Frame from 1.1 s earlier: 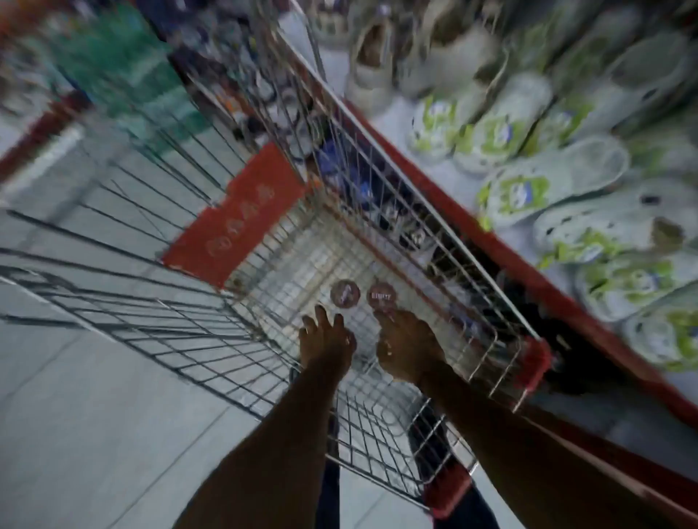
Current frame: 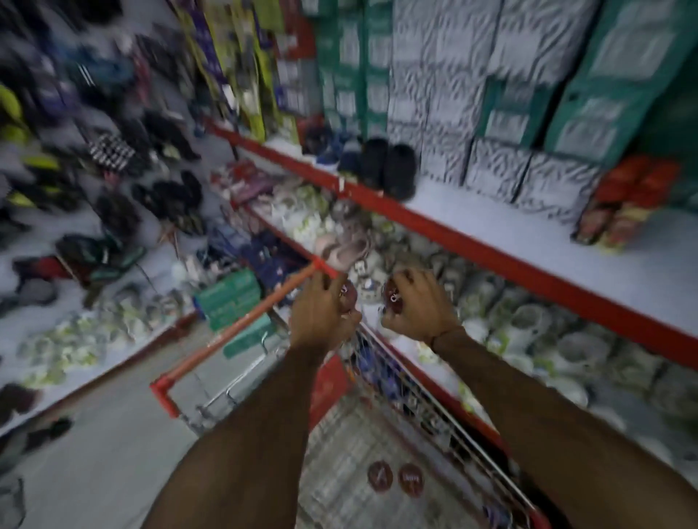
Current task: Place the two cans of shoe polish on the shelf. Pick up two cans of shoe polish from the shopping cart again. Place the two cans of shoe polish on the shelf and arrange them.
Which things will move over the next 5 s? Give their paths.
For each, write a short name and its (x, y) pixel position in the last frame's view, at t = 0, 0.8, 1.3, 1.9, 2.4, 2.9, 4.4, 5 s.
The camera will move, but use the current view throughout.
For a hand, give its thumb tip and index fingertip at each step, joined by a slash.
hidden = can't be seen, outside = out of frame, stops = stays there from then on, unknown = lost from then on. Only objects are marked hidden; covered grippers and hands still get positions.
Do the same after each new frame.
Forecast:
round maroon shoe polish tin: (346, 296) (669, 294) (693, 244) (687, 239) stops
round maroon shoe polish tin: (394, 297) outside outside outside stops
round maroon shoe polish tin: (380, 476) (380, 476) (380, 476) (380, 476) (380, 476) (385, 471) (692, 296) outside
round maroon shoe polish tin: (410, 479) (410, 479) (410, 479) (410, 479) (410, 479) (406, 478) outside outside
left hand: (359, 310)/(348, 276) (692, 302)/(682, 291) outside outside/(695, 248) (419, 370)/(419, 360) (383, 493)/(390, 467) (686, 299)/(689, 302) (697, 268)/outside
right hand: (388, 313)/(401, 275) outside outside outside (445, 362)/(444, 364) (415, 496)/(406, 468) outside outside

